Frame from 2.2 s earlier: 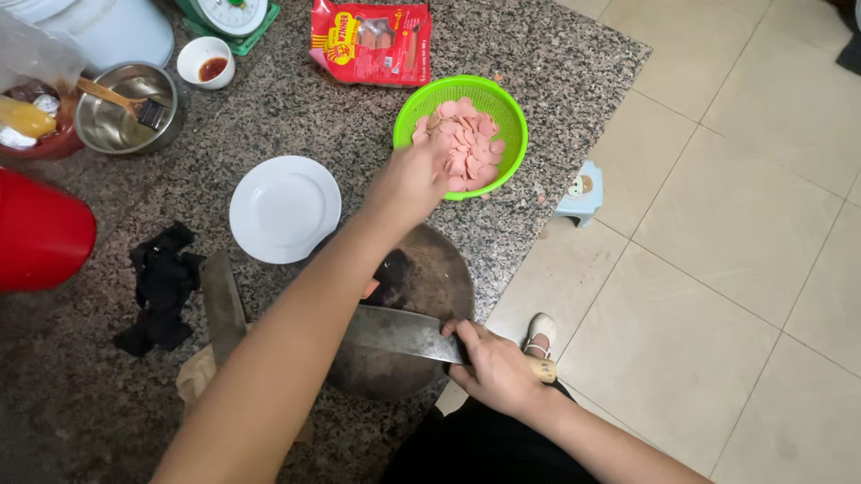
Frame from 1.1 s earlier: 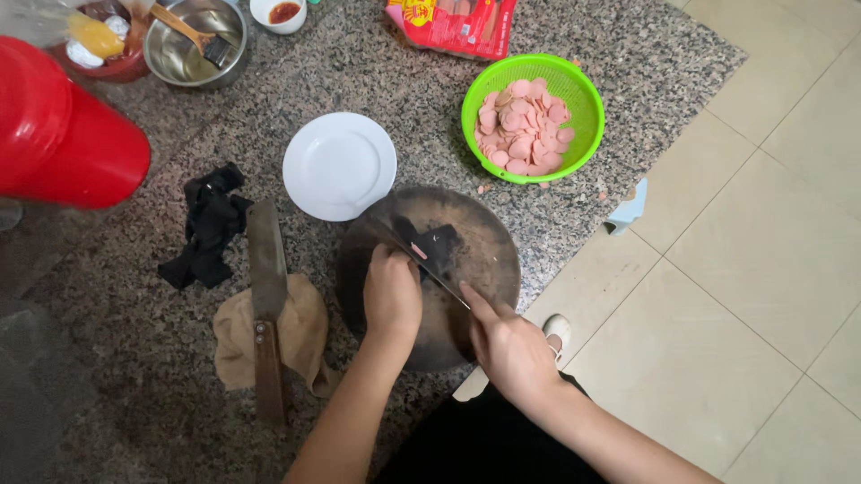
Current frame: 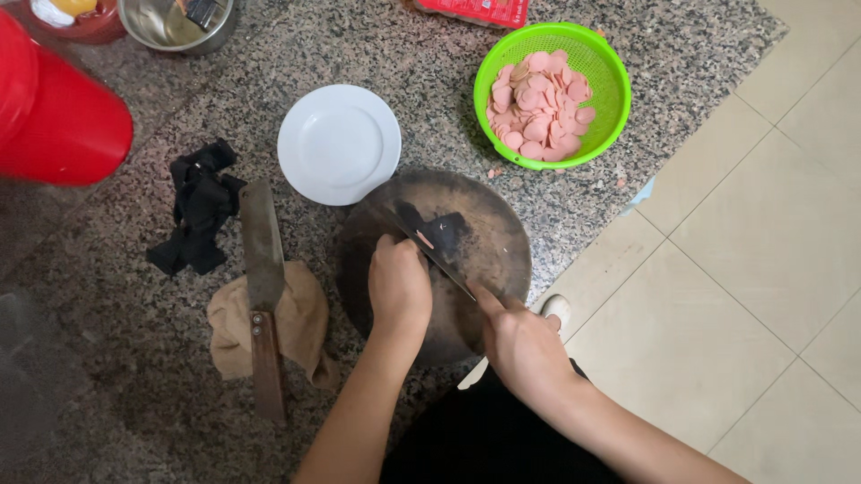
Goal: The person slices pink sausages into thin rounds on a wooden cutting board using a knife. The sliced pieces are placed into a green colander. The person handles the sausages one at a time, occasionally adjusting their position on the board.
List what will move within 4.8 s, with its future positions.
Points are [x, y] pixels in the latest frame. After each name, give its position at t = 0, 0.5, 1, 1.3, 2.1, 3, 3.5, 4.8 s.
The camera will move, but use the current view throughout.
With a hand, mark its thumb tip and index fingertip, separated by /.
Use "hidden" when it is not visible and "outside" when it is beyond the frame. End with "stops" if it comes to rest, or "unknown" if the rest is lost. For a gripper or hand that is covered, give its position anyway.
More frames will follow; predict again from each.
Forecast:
kitchen knife with pale wooden handle: [443, 266] [414, 234] [449, 274] [447, 269] [454, 233] [486, 268] [482, 271] [456, 288]
left hand: [414, 254]/[422, 258] [418, 251]/[418, 255] [418, 245]/[420, 259] [416, 253]/[429, 251] [435, 262]/[436, 253] [440, 235]/[453, 221] [420, 255]/[418, 250] [414, 254]/[426, 255]
right hand: [489, 319]/[474, 280] [464, 285]/[446, 257] [501, 334]/[485, 303] [493, 322]/[475, 281] [488, 287]/[480, 286] [510, 310]/[502, 283] [517, 323]/[511, 316] [502, 349]/[491, 305]

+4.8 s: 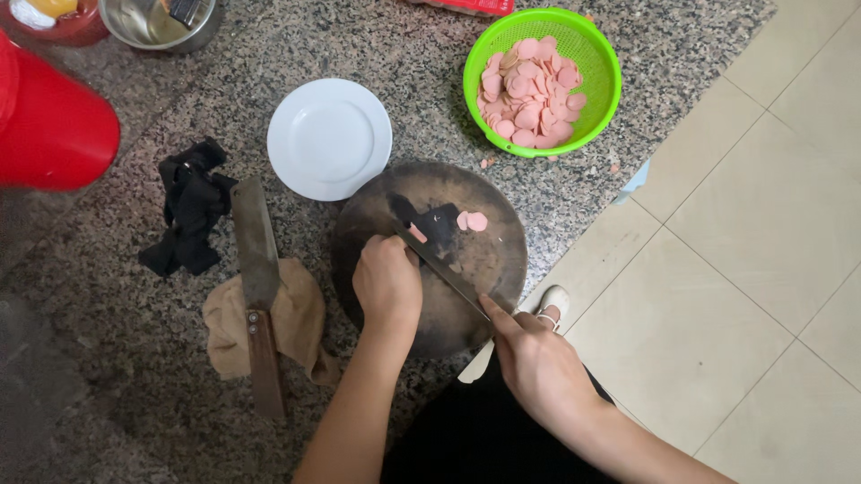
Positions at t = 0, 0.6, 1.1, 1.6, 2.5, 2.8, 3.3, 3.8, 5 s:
kitchen knife with pale wooden handle: [451, 278] [442, 265] [412, 232] [447, 273] [410, 229] [439, 248] [446, 272] [423, 246] [436, 262]
right hand: [499, 337]/[487, 294] [487, 317]/[475, 281] [457, 278]/[440, 254] [493, 328]/[474, 295] [451, 269]/[434, 250] [471, 284]/[457, 275] [491, 320]/[474, 287] [465, 288]/[443, 263] [481, 309]/[462, 281]

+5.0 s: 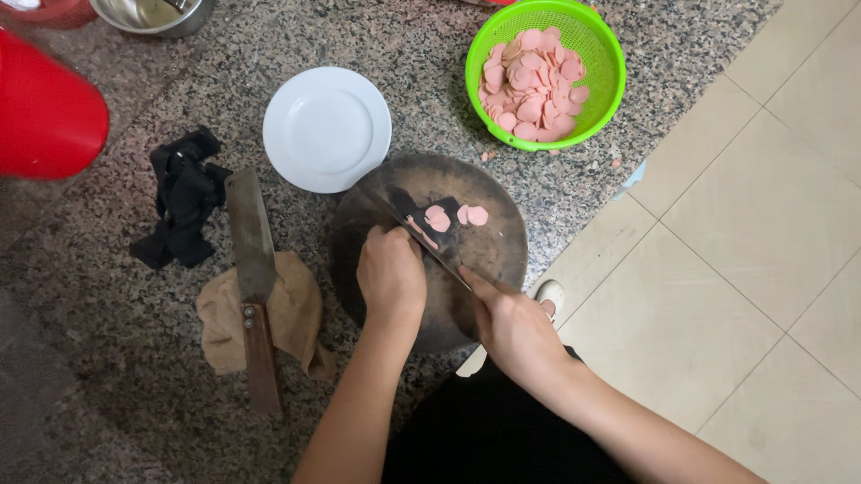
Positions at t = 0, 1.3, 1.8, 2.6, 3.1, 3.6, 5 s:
kitchen knife with pale wooden handle: [437, 257] [437, 256] [416, 232] [433, 255] [406, 225] [443, 268] [439, 267]
right hand: [482, 304]/[463, 275] [479, 305]/[463, 280] [455, 271]/[442, 254] [478, 306]/[460, 277] [449, 269]/[435, 254] [486, 315]/[470, 280] [488, 313]/[466, 285]

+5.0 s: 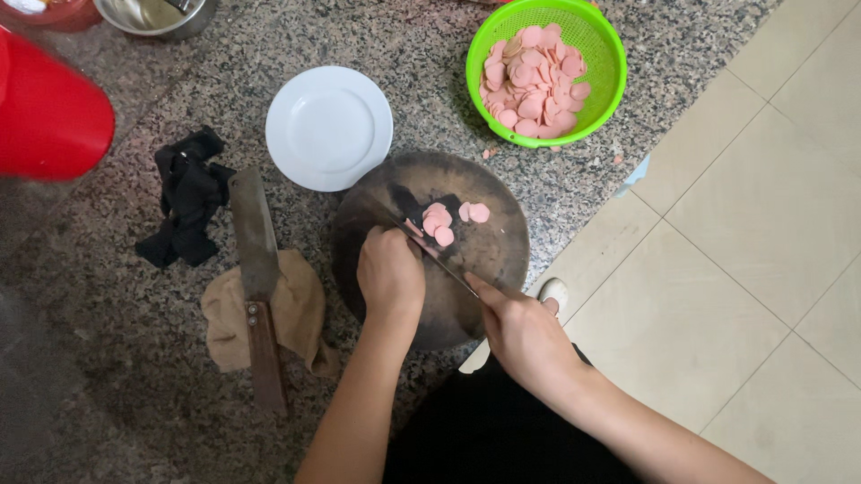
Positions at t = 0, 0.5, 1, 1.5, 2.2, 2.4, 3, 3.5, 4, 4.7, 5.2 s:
kitchen knife with pale wooden handle: [441, 263] [420, 237] [430, 245] [441, 262] [409, 229] [429, 242] [436, 259] [407, 230] [437, 266] [419, 243] [439, 247]
right hand: [491, 310]/[468, 282] [459, 276]/[441, 259] [468, 290]/[456, 272] [488, 309]/[468, 281] [451, 272]/[437, 253] [467, 282]/[454, 263] [481, 304]/[463, 278] [450, 271]/[435, 256] [487, 310]/[466, 285] [462, 280]/[444, 265] [471, 285]/[459, 273]

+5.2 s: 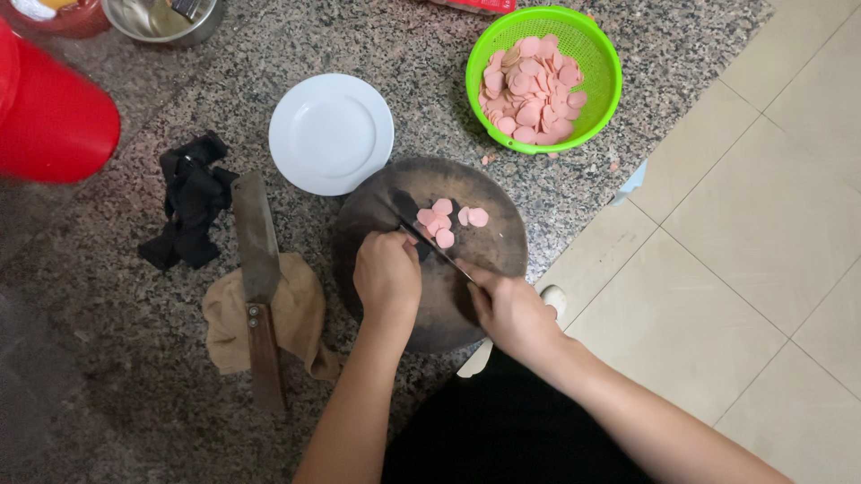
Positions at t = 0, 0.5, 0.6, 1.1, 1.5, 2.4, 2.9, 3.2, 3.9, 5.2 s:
kitchen knife with pale wooden handle: [439, 250] [437, 265] [434, 262] [412, 240] [439, 255] [418, 246] [437, 264] [437, 265] [416, 243] [412, 242]
right hand: [470, 287]/[458, 276] [484, 308]/[466, 287] [481, 307]/[461, 284] [456, 275]/[436, 258] [479, 297]/[464, 288] [455, 276]/[439, 262] [480, 308]/[461, 289] [482, 310]/[462, 288] [453, 277]/[436, 261] [447, 279]/[429, 264]

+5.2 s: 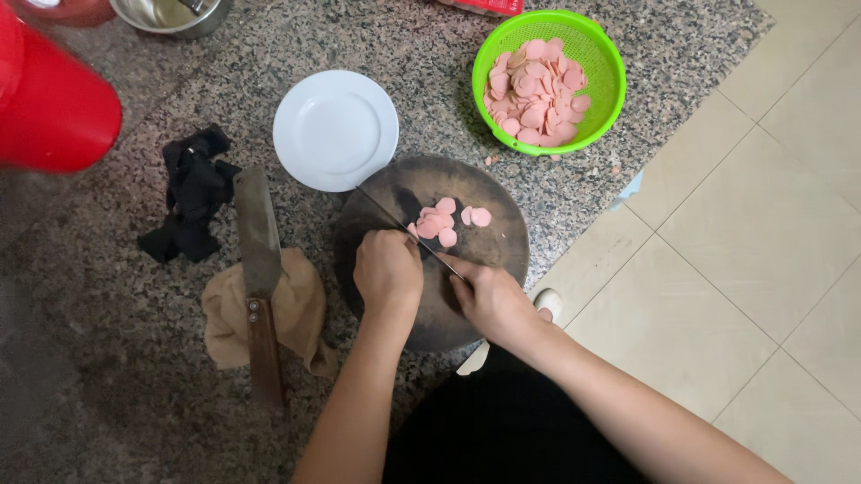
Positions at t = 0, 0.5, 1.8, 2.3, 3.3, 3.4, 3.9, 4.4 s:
kitchen knife with pale wooden handle: [416, 239] [435, 259] [436, 252] [437, 262] [438, 264] [435, 262] [428, 247] [443, 276]
right hand: [450, 276]/[432, 261] [471, 299]/[454, 288] [467, 294]/[456, 290] [474, 301]/[459, 296] [485, 311]/[464, 289] [478, 306]/[458, 283] [459, 285]/[446, 277] [486, 319]/[466, 286]

